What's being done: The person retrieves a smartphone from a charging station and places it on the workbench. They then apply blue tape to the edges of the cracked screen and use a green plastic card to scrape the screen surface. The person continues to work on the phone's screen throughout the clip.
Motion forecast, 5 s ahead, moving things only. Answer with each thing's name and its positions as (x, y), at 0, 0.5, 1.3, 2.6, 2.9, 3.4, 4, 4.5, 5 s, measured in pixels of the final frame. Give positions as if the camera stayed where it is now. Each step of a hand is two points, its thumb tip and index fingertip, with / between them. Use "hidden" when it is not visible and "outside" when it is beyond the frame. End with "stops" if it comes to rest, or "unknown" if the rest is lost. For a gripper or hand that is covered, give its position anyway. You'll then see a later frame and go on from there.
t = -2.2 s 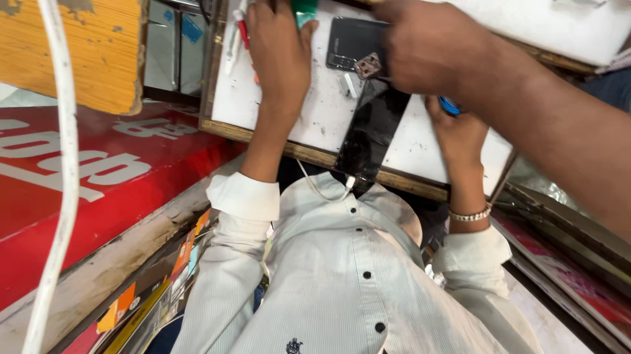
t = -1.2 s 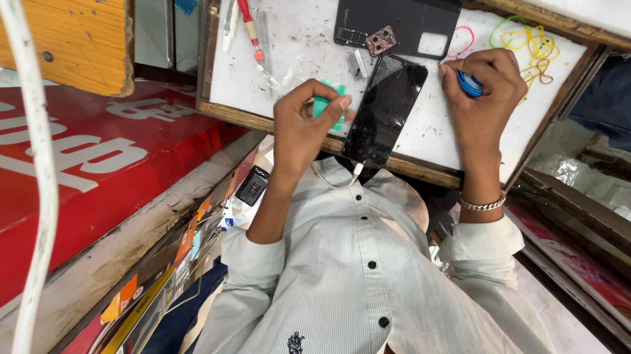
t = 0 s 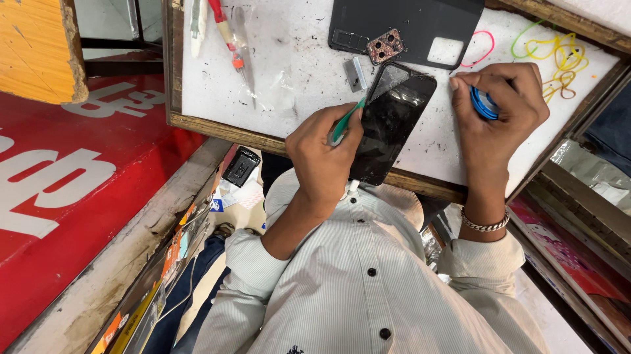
green plastic pry card: (346, 122) (356, 122) (363, 130) (370, 152) stops
small blue spool: (483, 103) (485, 105) (492, 109) (509, 123) (510, 127) (514, 129) (507, 130) (509, 133) (503, 132)
left hand: (357, 110)/(353, 104) (362, 118)/(357, 111) (368, 127)/(366, 117) (353, 144)/(375, 118) (354, 130)/(381, 115) (346, 85)/(342, 78) (137, 91)/(133, 87) (289, 26)/outside (316, 63)/(325, 13)
right hand: (454, 84)/(464, 82) (458, 85)/(467, 85) (466, 91)/(477, 88) (486, 104)/(502, 105) (486, 109)/(498, 108) (495, 112)/(507, 110) (483, 112)/(495, 111) (488, 112)/(500, 111) (479, 109)/(494, 107)

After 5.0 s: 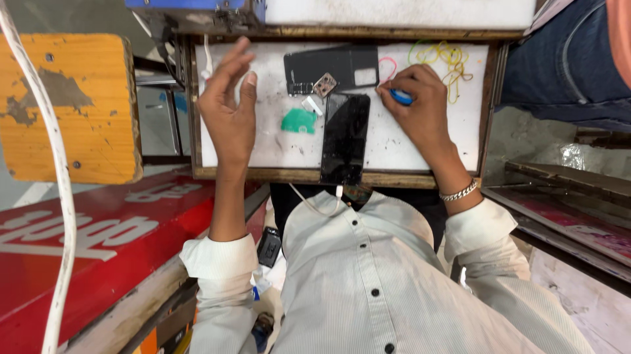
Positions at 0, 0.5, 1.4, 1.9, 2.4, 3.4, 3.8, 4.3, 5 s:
green plastic pry card: (299, 121) (299, 121) (297, 121) (209, 156) (309, 134) (313, 139) (306, 139) (306, 148) (306, 148)
left hand: (256, 77)/(250, 50) (289, 137)/(291, 116) (305, 129)/(296, 108) (204, 153)/(204, 146) (308, 126)/(308, 123) (313, 121)/(310, 127) (307, 121)/(295, 114) (307, 129)/(304, 111) (309, 137)/(306, 139)

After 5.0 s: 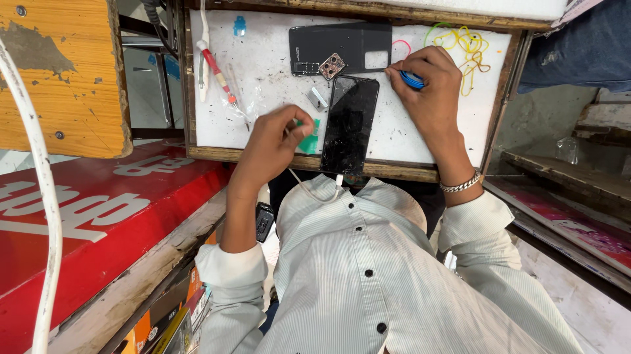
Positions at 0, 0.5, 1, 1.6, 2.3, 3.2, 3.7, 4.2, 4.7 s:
small blue spool: (412, 80) (412, 79) (407, 74) (397, 55) (375, 51) (370, 47) (368, 46) (364, 40) (358, 36)
left hand: (314, 126)/(310, 128) (316, 128)/(328, 126) (304, 100)/(315, 95) (370, 143)/(323, 109) (366, 145)/(318, 109) (367, 147)/(345, 111) stops
right hand: (387, 71)/(395, 65) (387, 70)/(395, 65) (383, 68)/(393, 61) (369, 68)/(384, 53) (351, 57)/(365, 46) (348, 52)/(358, 40) (345, 49)/(358, 37) (340, 42)/(353, 30) (330, 36)/(346, 24)

